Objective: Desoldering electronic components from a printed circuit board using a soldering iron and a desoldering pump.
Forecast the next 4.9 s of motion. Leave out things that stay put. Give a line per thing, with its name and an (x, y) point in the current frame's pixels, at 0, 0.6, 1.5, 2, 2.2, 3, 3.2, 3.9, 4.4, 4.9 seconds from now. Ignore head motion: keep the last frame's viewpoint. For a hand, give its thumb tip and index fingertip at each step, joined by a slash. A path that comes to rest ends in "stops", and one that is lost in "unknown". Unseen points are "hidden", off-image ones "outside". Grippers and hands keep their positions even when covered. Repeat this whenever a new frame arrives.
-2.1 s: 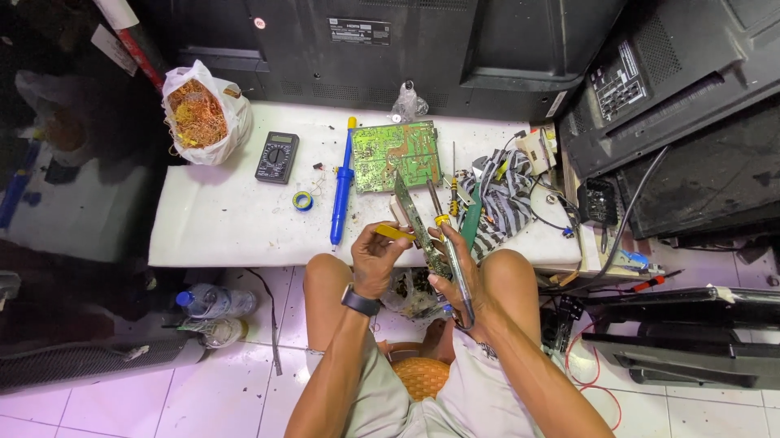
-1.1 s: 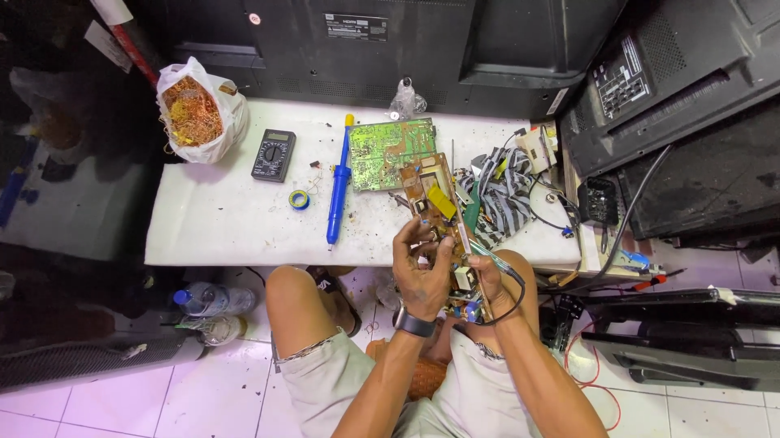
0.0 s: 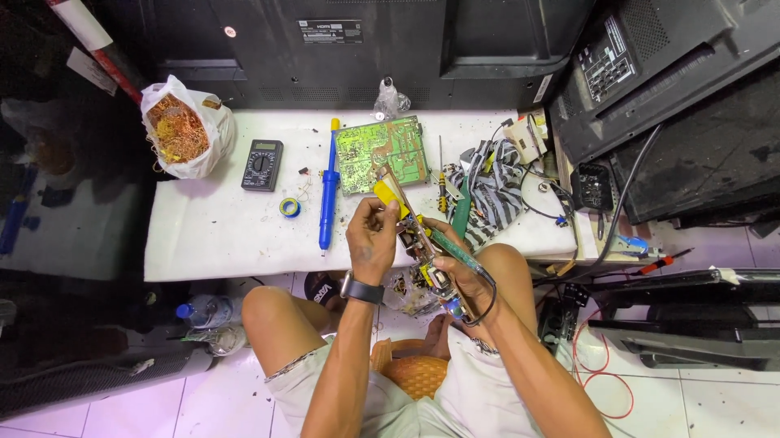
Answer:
long green circuit board: (420, 241) (418, 224) (388, 225) (386, 225) (385, 225) (387, 227) (398, 231) stops
soldering iron with yellow collar: (441, 240) (448, 243) (427, 241) (431, 243) (431, 244) (424, 240) (440, 247) (450, 253) (449, 253) (454, 236)
small yellow pry tool: (388, 197) (375, 213) (363, 212) (373, 210) (374, 209) hidden hidden hidden hidden hidden
left hand: (392, 204)/(389, 212) (378, 214)/(378, 212) (368, 225)/(372, 224) (381, 224)/(381, 222) (383, 226)/(382, 223) (371, 226)/(373, 218) stops
right hand: (430, 262)/(422, 216) (413, 271)/(440, 217) (396, 267)/(419, 216) (407, 259)/(423, 214) (407, 261)/(424, 216) (396, 266)/(417, 217) (427, 248)/(427, 225) (435, 245)/(427, 232) (439, 243)/(428, 230) (439, 231)/(427, 218)

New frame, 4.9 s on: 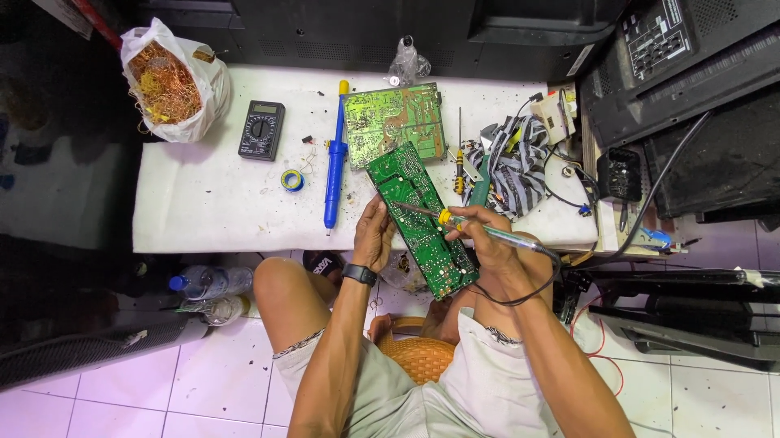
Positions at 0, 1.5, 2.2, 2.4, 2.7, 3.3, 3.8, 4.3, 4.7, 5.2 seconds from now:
soldering iron with yellow collar: (477, 227) (393, 251) (490, 245) (491, 245) (485, 248) (478, 252) (469, 254) stops
left hand: (382, 208)/(383, 198) (247, 273)/(309, 206) (374, 205)/(370, 197) (385, 196)/(377, 190) (398, 200)/(381, 183) (383, 205)/(388, 196) (383, 200)/(389, 193) stops
right hand: (461, 221)/(447, 205) (353, 281)/(380, 223) (476, 235)/(473, 219) (479, 241)/(480, 227) (474, 245)/(474, 231) (466, 249)/(464, 240) (457, 249)/(455, 243) (456, 248)/(454, 241) (457, 247)/(453, 240) (452, 246)/(448, 237)

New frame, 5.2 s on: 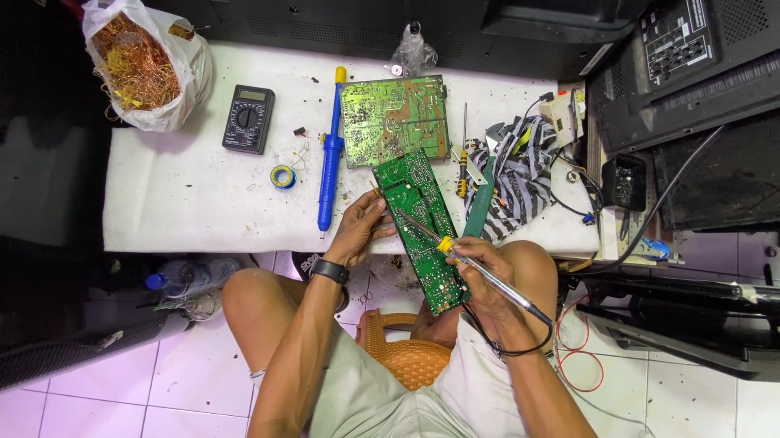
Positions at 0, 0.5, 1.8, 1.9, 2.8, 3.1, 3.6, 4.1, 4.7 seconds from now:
long green circuit board: (422, 230) (424, 233) (424, 224) (417, 184) (420, 217) stops
soldering iron with yellow collar: (477, 266) (487, 272) (499, 270) (492, 272) (457, 329) (456, 339) (458, 335) (451, 336) (444, 337)
small yellow pry tool: (377, 192) hidden hidden hidden hidden (370, 272) stops
left hand: (383, 202)/(388, 195) (372, 200)/(375, 190) (375, 182)/(373, 176) (355, 179)/(354, 172) (379, 260)/(352, 248) (391, 267)/(368, 256) (381, 265)/(374, 264) (388, 264)/(378, 263) (388, 263)/(378, 261)
right hand: (460, 261)/(456, 250) (471, 274)/(471, 262) (493, 271)/(497, 254) (478, 269)/(486, 252) (439, 319)/(443, 306) (438, 332)/(440, 318) (440, 328)/(443, 313) (433, 327)/(436, 314) (425, 329)/(427, 315)

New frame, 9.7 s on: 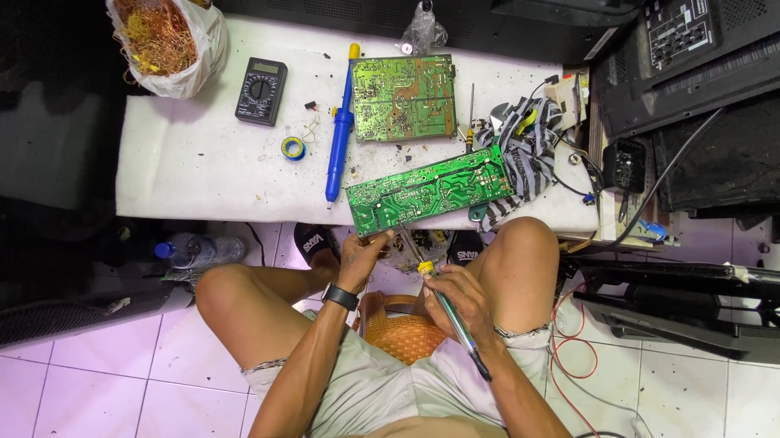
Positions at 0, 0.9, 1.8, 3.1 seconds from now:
soldering iron with yellow collar: (444, 301) (446, 302) (450, 303) (463, 288)
left hand: (379, 239)/(374, 240) (385, 237)/(375, 249) (387, 236)/(382, 242) (399, 231)/(394, 238)
right hand: (425, 292)/(425, 283) (427, 291)/(426, 283) (433, 295)/(433, 286) (442, 281)/(438, 272)

